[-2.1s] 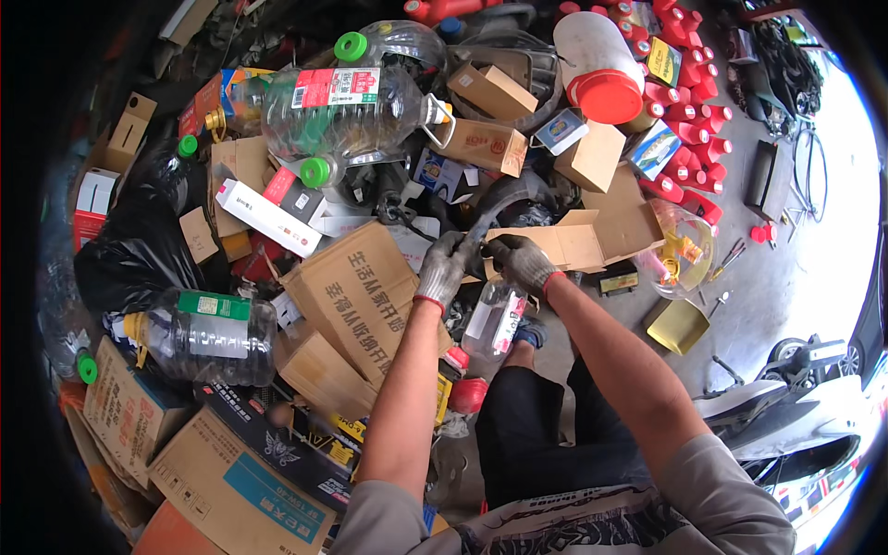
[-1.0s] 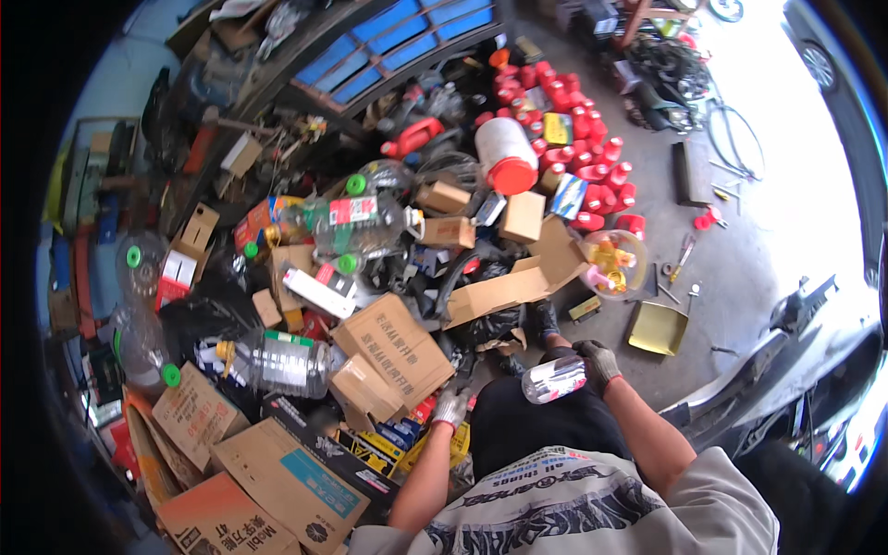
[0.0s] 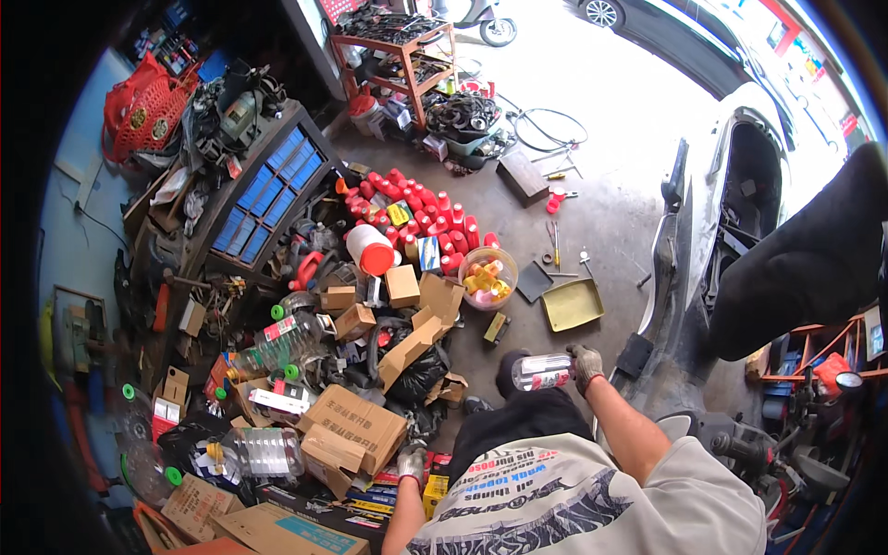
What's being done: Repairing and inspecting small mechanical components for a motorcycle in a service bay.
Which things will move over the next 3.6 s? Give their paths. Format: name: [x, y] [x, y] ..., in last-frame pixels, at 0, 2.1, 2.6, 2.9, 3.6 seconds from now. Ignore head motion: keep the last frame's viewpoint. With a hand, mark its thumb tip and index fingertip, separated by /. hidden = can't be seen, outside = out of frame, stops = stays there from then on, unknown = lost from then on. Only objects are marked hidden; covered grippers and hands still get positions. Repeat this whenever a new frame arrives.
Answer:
small clear plastic bottle with red and white label: [542, 372] [501, 103] [457, 77] [444, 37] [402, 20]
left hand: [423, 451]/[424, 446] [486, 106]/[490, 120] [433, 110]/[437, 119] [422, 80]/[425, 86] [401, 65]/[397, 72]
right hand: [572, 346]/[567, 348] [523, 103]/[521, 106] [473, 68]/[475, 75] [460, 40]/[465, 42] [415, 19]/[421, 16]

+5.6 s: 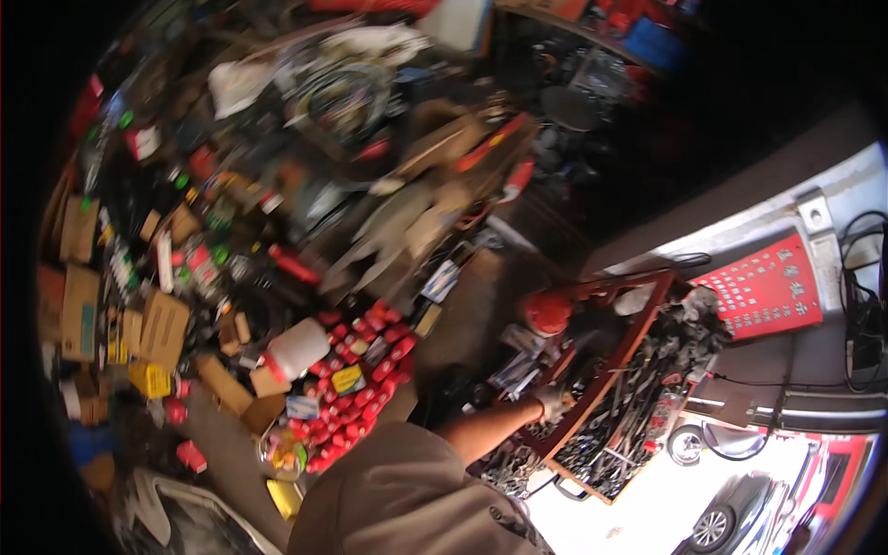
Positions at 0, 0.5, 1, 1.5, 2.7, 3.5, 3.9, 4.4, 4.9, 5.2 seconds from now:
long black scissors: hidden hidden [609, 515] [489, 483] [296, 455] [283, 426] [238, 422] [223, 441] [208, 456] [210, 438]
left hand: [573, 403]/[571, 404] [342, 453]/[337, 445] [341, 488]/[342, 490] [320, 498]/[321, 498] [285, 553]/[290, 551] [230, 521]/[234, 520] [157, 449]/[160, 448] [145, 425]/[146, 424] [153, 391]/[156, 387] [172, 373]/[175, 367]
right hand: [825, 486]/[841, 472] [661, 551]/[666, 544] [596, 523]/[593, 518] [491, 486]/[486, 476] [296, 463]/[300, 467] [284, 443]/[294, 440] [240, 436]/[243, 423] [215, 445]/[223, 448] [201, 454]/[207, 459] [202, 439]/[211, 444]

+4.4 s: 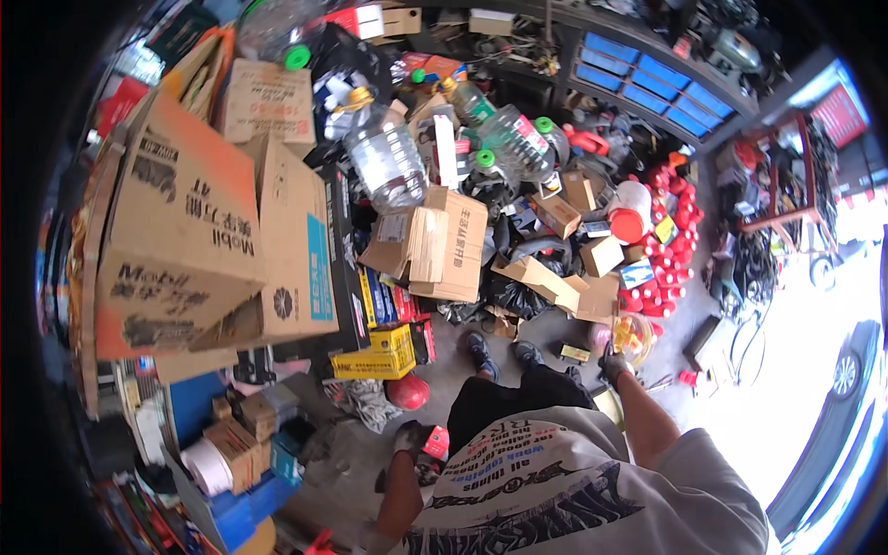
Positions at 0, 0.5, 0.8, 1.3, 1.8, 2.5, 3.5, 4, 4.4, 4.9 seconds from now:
long black scissors: [609, 347] [601, 376] [587, 357] [586, 344] [563, 307] [546, 285] [543, 286] [547, 278] stops
black rubber inner tube: [534, 247] [534, 247] [534, 247] [553, 245] [546, 248] [545, 242] [549, 244] stops
left hand: [422, 426]/[418, 426] [468, 347]/[460, 344] [503, 300]/[498, 294] [528, 265]/[522, 246] [521, 258]/[516, 255] [525, 252]/[520, 249] [534, 256]/[528, 265] [538, 254]/[530, 262] [538, 256]/[530, 264] [538, 262]/[530, 266]
right hand: [600, 359]/[605, 360] [591, 381]/[594, 385] [580, 364]/[584, 368] [581, 356]/[586, 358] [564, 321]/[567, 322] [547, 294]/[548, 298] [543, 299]/[548, 294] [550, 287]/[553, 291] stops

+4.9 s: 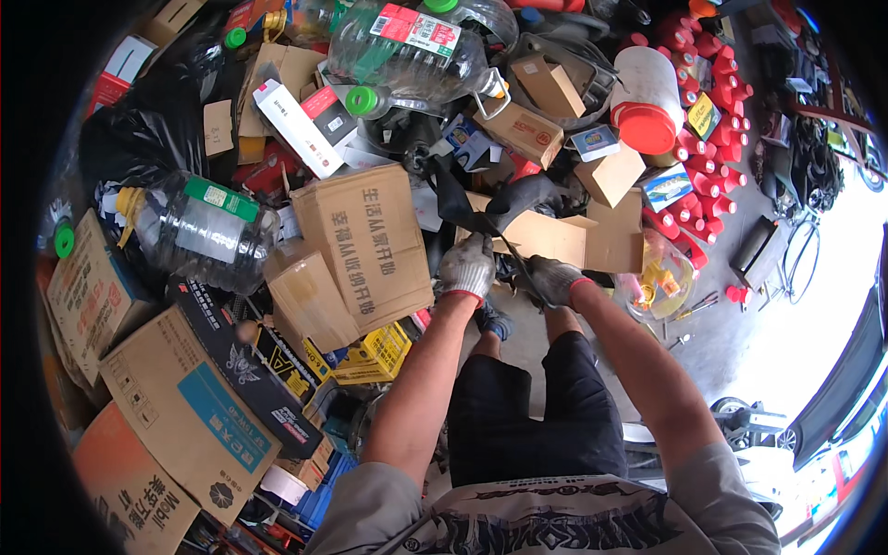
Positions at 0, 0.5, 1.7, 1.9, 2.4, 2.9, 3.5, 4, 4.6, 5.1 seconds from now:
long black scissors: [518, 264] [512, 267] [532, 274] [531, 272] [525, 273] [506, 293] [519, 304] [512, 294] [494, 291] [492, 289]
black rubber inner tube: [506, 207] [506, 212] [517, 217] [517, 217] [507, 218] [493, 220] [505, 214] [506, 218] [498, 213] [498, 210]
left hand: [488, 237]/[479, 240] [483, 241]/[479, 250] [479, 247]/[479, 255] [486, 247]/[479, 253] [479, 251]/[475, 251] [461, 255]/[465, 260] [468, 251]/[465, 252] [467, 252]/[464, 254] [460, 249]/[460, 250] [457, 251]/[462, 252]
right hand: [517, 281]/[529, 276] [521, 282]/[533, 279] [528, 298]/[530, 293] [529, 300]/[530, 291] [521, 292]/[525, 281] [515, 312]/[523, 304] [534, 331]/[533, 329] [505, 314]/[507, 324] [498, 307]/[502, 299] [502, 304]/[507, 300]

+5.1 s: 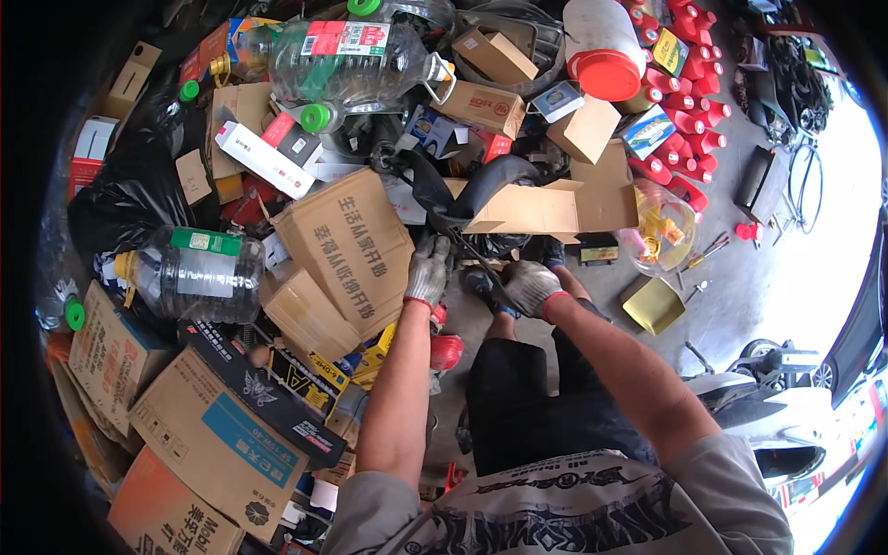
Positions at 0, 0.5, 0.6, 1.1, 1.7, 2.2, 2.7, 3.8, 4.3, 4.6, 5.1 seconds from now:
long black scissors: [486, 269] [479, 275] [492, 271] [492, 273] [474, 273] [467, 270] [470, 284] [465, 282] [462, 269] stops
black rubber inner tube: [477, 190] [470, 188] [484, 183] [475, 186] [474, 188] [470, 186] [459, 185] [462, 185] [462, 184] [456, 187] [453, 187]
left hand: [445, 238]/[451, 238] [440, 240]/[449, 247] [440, 237]/[449, 251] [434, 240]/[440, 259] [439, 242]/[426, 241] [436, 236]/[415, 235] [413, 236]/[411, 237] [424, 234]/[414, 232] [426, 234]/[417, 232] [419, 236]/[415, 242] [416, 235]/[417, 247]
right hand: [497, 283]/[504, 278] [492, 290]/[490, 271] [494, 291]/[489, 274] [502, 293]/[511, 286] [481, 284]/[486, 278] [474, 283]/[482, 276] [476, 310]/[482, 297] [472, 305]/[480, 297] [469, 290]/[475, 277] [470, 287]/[476, 274] [473, 282]/[479, 274]

